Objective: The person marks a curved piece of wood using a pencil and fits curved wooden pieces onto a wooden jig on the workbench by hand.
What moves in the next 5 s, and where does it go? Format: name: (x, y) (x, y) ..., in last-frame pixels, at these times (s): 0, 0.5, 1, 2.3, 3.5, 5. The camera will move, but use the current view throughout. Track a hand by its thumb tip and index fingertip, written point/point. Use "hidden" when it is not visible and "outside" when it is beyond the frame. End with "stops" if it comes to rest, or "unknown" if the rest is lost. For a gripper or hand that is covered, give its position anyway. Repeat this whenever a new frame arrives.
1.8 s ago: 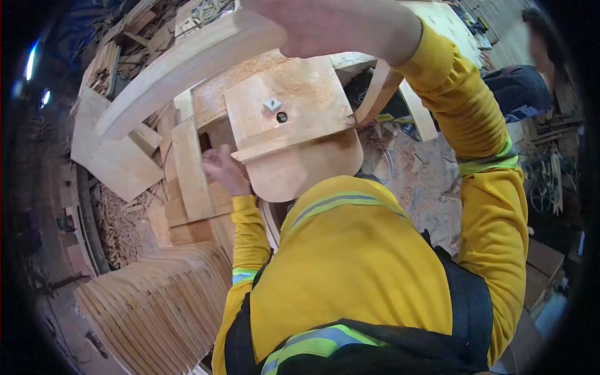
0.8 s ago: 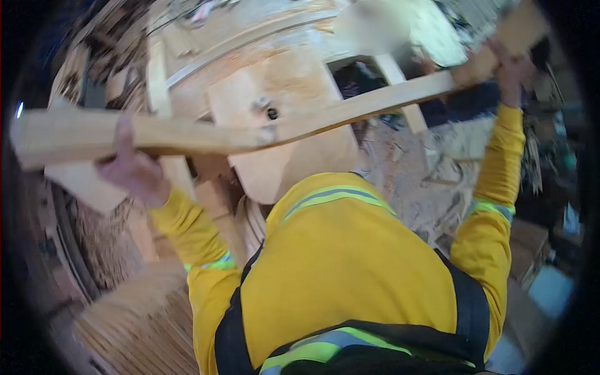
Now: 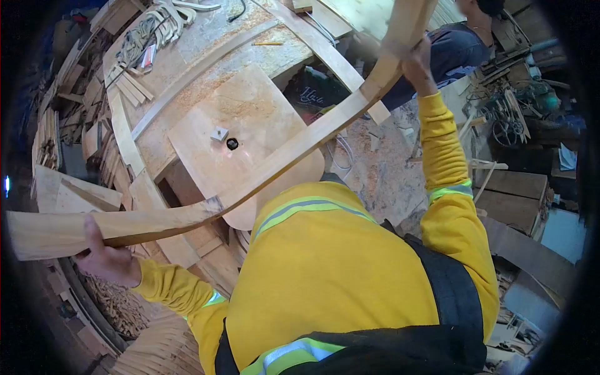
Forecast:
U-shaped curved wooden chair frame: (298, 147) (288, 170) (281, 162) (273, 160) (273, 161) (262, 177)
left hand: (86, 219)/(76, 220) (137, 206)/(118, 207) (154, 214)/(139, 214) (159, 217)/(144, 217) (158, 215)/(143, 214) (136, 152)/(120, 154)
right hand: (384, 42)/(385, 33) (337, 104)/(344, 87) (335, 118)/(342, 106) (342, 127)/(346, 115) (341, 126)/(345, 115) (326, 83)/(332, 79)

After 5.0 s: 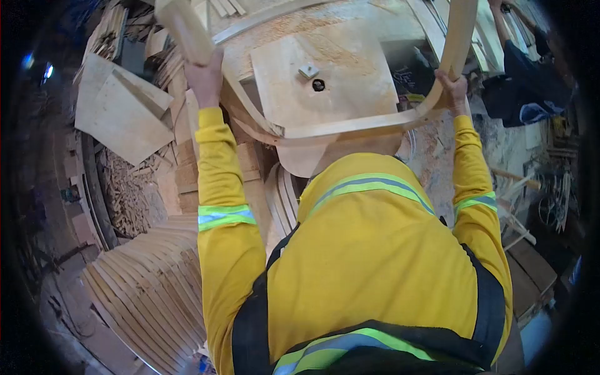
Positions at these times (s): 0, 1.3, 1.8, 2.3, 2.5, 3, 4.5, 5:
U-shaped curved wooden chair frame: (349, 128) (384, 147) (381, 150) (387, 169) (386, 174) (383, 178) stops
left hand: (222, 47)/(200, 46) outside outside (270, 4)/outside (301, 24)/outside (290, 56)/outside (269, 65)/outside (267, 67)/(242, 2)
right hand: (438, 70)/(443, 71) (424, 102)/(420, 111) stops

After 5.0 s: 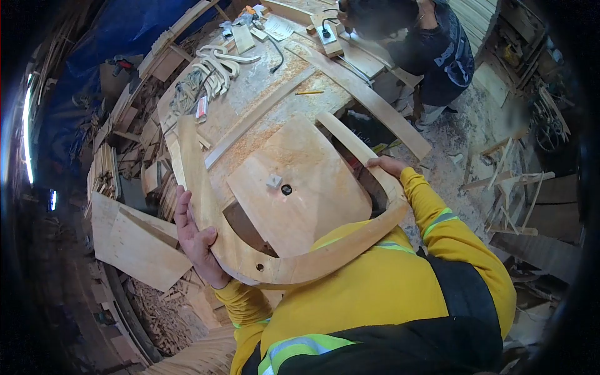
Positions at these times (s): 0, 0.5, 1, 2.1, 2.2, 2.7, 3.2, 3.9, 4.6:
left hand: (209, 232)/(187, 191) (211, 234)/(188, 191) (208, 232)/(186, 192) (209, 234)/(187, 195) (209, 235)/(187, 195) (211, 239)/(190, 201) (211, 242)/(190, 204) stops

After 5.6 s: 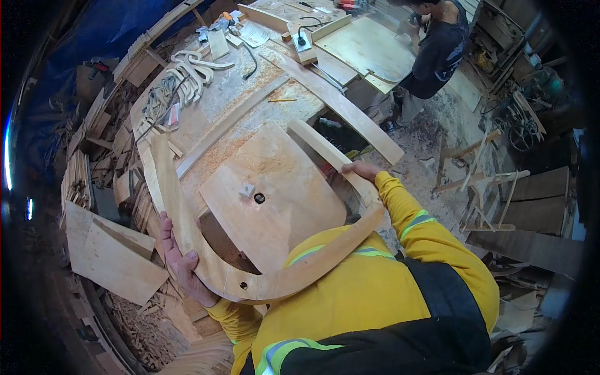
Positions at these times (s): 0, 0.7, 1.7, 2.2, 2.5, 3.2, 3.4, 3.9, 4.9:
left hand: (194, 257)/(169, 219) (193, 258)/(170, 218) (192, 256)/(170, 218) (191, 256)/(169, 217) (191, 255)/(172, 219) (191, 250)/(170, 214) (190, 252)/(169, 215) (185, 254)/(164, 221) (181, 247)/(176, 217)
right hand: (342, 170)/(343, 176) (342, 171)/(343, 176) (342, 170)/(343, 176) (341, 170)/(347, 163) (428, 227)/(357, 175) (479, 288)/(473, 304) (471, 259)/(469, 264) (363, 176)/(374, 164) (358, 185)/(363, 177)

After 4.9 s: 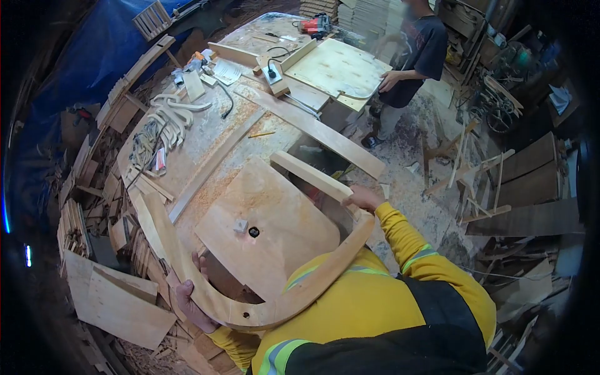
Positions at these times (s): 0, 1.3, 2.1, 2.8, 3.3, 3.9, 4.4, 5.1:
U-shaped curved wooden chair frame: (317, 284) (314, 282) (316, 282) (313, 280) (313, 281) (313, 280) (312, 279) (318, 263)
left hand: (187, 285)/(178, 259) (194, 288)/(190, 259) (196, 289)/(191, 261) (196, 289)/(190, 261) (195, 289)/(190, 260) (194, 289)/(189, 259) (193, 288)/(188, 259) (177, 274)/(182, 265)
right hand: (345, 204)/(349, 196) (343, 203)/(344, 195) (342, 201)/(348, 195) (342, 201)/(346, 195) (344, 203)/(344, 194) (345, 203)/(343, 193) (344, 202)/(344, 193) (337, 192)/(344, 192)

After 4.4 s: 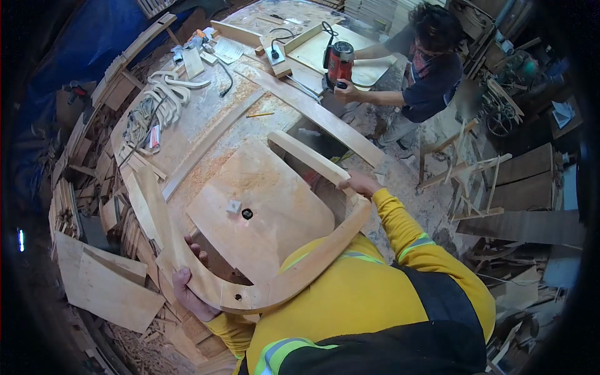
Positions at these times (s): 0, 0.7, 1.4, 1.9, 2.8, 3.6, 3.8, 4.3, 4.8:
U-shaped curved wooden chair frame: (310, 265) (318, 249) (328, 217) (323, 207) (391, 89) (360, 145) (361, 145) (358, 150) (363, 152)
left hand: (186, 272)/(181, 240) (169, 257)/(174, 246) (262, 278)/(250, 281) (275, 269)/(257, 278) (346, 53)/(339, 41) (350, 159)/(336, 148) (352, 159)/(337, 147) (356, 163)/(340, 154) (354, 162)/(338, 153)
right hand: (342, 188)/(342, 179) (336, 177)/(343, 178) (310, 149)/(312, 138) (302, 155)/(302, 143) (402, 78)/(401, 80) (350, 75)/(348, 73) (347, 73)/(348, 74) (348, 71)/(352, 71) (404, 83)/(401, 84)

